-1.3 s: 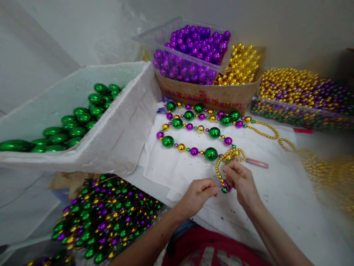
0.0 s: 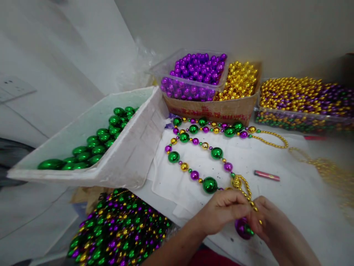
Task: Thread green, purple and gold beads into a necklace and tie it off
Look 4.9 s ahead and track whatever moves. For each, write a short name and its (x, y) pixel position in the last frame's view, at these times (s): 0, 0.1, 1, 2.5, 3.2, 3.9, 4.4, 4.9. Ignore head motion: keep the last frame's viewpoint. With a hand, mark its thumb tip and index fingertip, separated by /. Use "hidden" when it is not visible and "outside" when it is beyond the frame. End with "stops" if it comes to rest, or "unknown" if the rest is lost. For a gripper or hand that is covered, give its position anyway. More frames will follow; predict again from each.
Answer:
green, purple and gold bead necklace: (207, 176) (208, 176) (212, 171) (212, 172) (211, 171) (211, 171) (213, 171) (216, 172)
left hand: (250, 209)/(248, 217) (242, 192)/(241, 203) (259, 199)/(254, 203) (274, 234)/(260, 213) (258, 193)/(253, 197) (256, 190)/(253, 194) (264, 206)/(261, 199) (265, 209)/(262, 213)
right hand: (255, 201)/(256, 215) (260, 199)/(258, 212) (259, 198)/(256, 190) (266, 211)/(261, 212) (260, 213)/(253, 207) (255, 212)/(249, 203) (270, 213)/(270, 220) (272, 213)/(270, 218)

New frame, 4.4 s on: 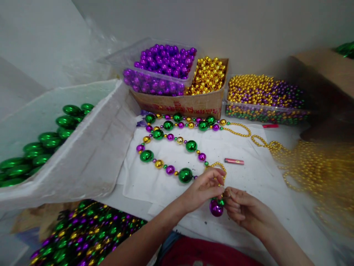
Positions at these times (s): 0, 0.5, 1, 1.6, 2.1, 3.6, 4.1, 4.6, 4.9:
left hand: (225, 190)/(224, 185) (226, 193)/(224, 197) (232, 199)/(226, 200) (233, 202)/(229, 179) (233, 192)/(230, 198) (234, 186)/(226, 186) (227, 184)/(219, 181) (223, 176)/(216, 176) (222, 177)/(214, 176)
right hand: (231, 195)/(233, 201) (232, 194)/(233, 199) (232, 197)/(230, 198) (236, 196)/(235, 198) (234, 198)/(235, 203) (234, 191)/(230, 193) (226, 187)/(226, 190) (223, 179)/(221, 177) (222, 179)/(222, 181)

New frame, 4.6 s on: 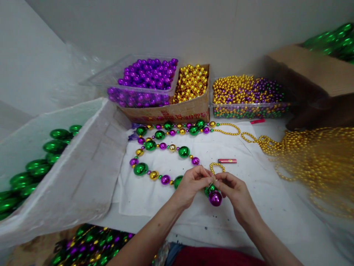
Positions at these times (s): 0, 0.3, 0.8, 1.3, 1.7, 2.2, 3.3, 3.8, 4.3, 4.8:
left hand: (214, 179)/(208, 180) (213, 180)/(206, 180) (213, 175)/(211, 176) (215, 177)/(213, 180) (209, 178)/(208, 180) (191, 184)/(193, 189) (205, 185)/(203, 191) (225, 192)/(222, 189) (219, 185)/(217, 185) (220, 187)/(216, 184)
right hand: (214, 182)/(213, 180) (214, 183)/(214, 184) (218, 180)/(217, 183) (216, 174)/(213, 170) (220, 175)/(220, 183) (226, 183)/(226, 189) (228, 185)/(232, 196) (216, 180)/(218, 188) (221, 190)/(225, 196) (219, 186)/(218, 186)

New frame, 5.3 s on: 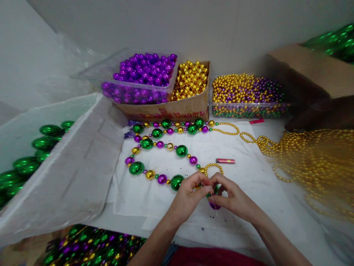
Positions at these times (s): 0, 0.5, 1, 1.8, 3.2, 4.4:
green, purple and gold bead necklace: (176, 172) (174, 174) (174, 174) (175, 175) (190, 172) (197, 172)
scissors with dark handles: hidden hidden hidden hidden (329, 229) (284, 247)
left hand: (211, 187)/(210, 187) (204, 185)/(208, 182) (206, 184)/(207, 181) (201, 185)/(199, 192) (274, 211)/(264, 209) (270, 194)/(260, 197)
right hand: (209, 199)/(209, 192) (208, 199)/(210, 195) (209, 184)/(210, 186) (225, 181)/(228, 186) (341, 230)/(338, 220) outside/(273, 245)

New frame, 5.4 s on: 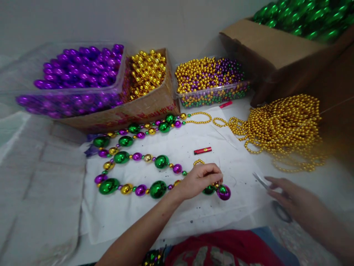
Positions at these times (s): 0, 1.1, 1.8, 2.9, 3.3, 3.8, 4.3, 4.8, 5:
scissors with dark handles: (273, 195) (272, 197) (274, 189) (266, 223) (261, 219) (259, 216) (260, 217) (262, 213) (280, 191)
left hand: (224, 176)/(221, 183) (209, 176)/(210, 182) (232, 177)/(225, 181) (233, 180)/(227, 186) (234, 183)/(229, 189) (234, 183)/(229, 189) (237, 182)/(232, 188) (236, 181)/(231, 186) (240, 179)/(235, 184)
right hand: (268, 194)/(263, 181) (226, 184)/(227, 190) (267, 186)/(265, 181) (279, 252)/(257, 223) (267, 234)/(251, 218) (263, 231)/(249, 213) (262, 233)/(248, 213) (269, 222)/(257, 207) (287, 201)/(278, 190)

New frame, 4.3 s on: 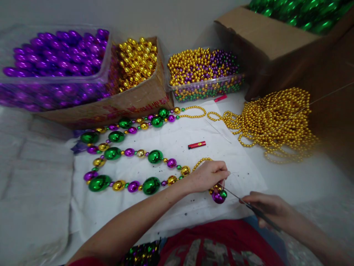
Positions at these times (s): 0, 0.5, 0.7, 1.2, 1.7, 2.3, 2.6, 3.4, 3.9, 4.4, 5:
green, purple and gold bead necklace: (154, 173) (153, 172) (153, 172) (155, 172) (153, 172) (156, 171) (159, 169) (162, 171) stops
scissors with dark handles: (251, 208) (254, 204) (270, 183) (280, 177) stops
red lighter: (197, 145) (197, 145) (197, 145) (197, 145) (201, 140) (261, 175) (254, 176) (240, 185) (244, 187) (240, 188) (241, 187)
left hand: (230, 175)/(225, 181) (229, 174)/(224, 179) (233, 172)/(228, 177) (251, 169)/(248, 169) (254, 194)/(261, 180) (237, 175)/(228, 164) (235, 169)/(232, 166) (233, 181)/(233, 178) (235, 181)/(235, 177) (235, 183)/(236, 179) (235, 185)/(235, 180)
right hand: (253, 223)/(240, 205) (259, 212)/(249, 199) (277, 192)/(269, 182) (272, 162)/(265, 160) (205, 142)/(202, 141) (255, 177)/(252, 172) (253, 178)/(245, 178) (245, 182)/(236, 190) (248, 178)/(235, 190) (244, 177)/(240, 184) (244, 178)/(239, 184)

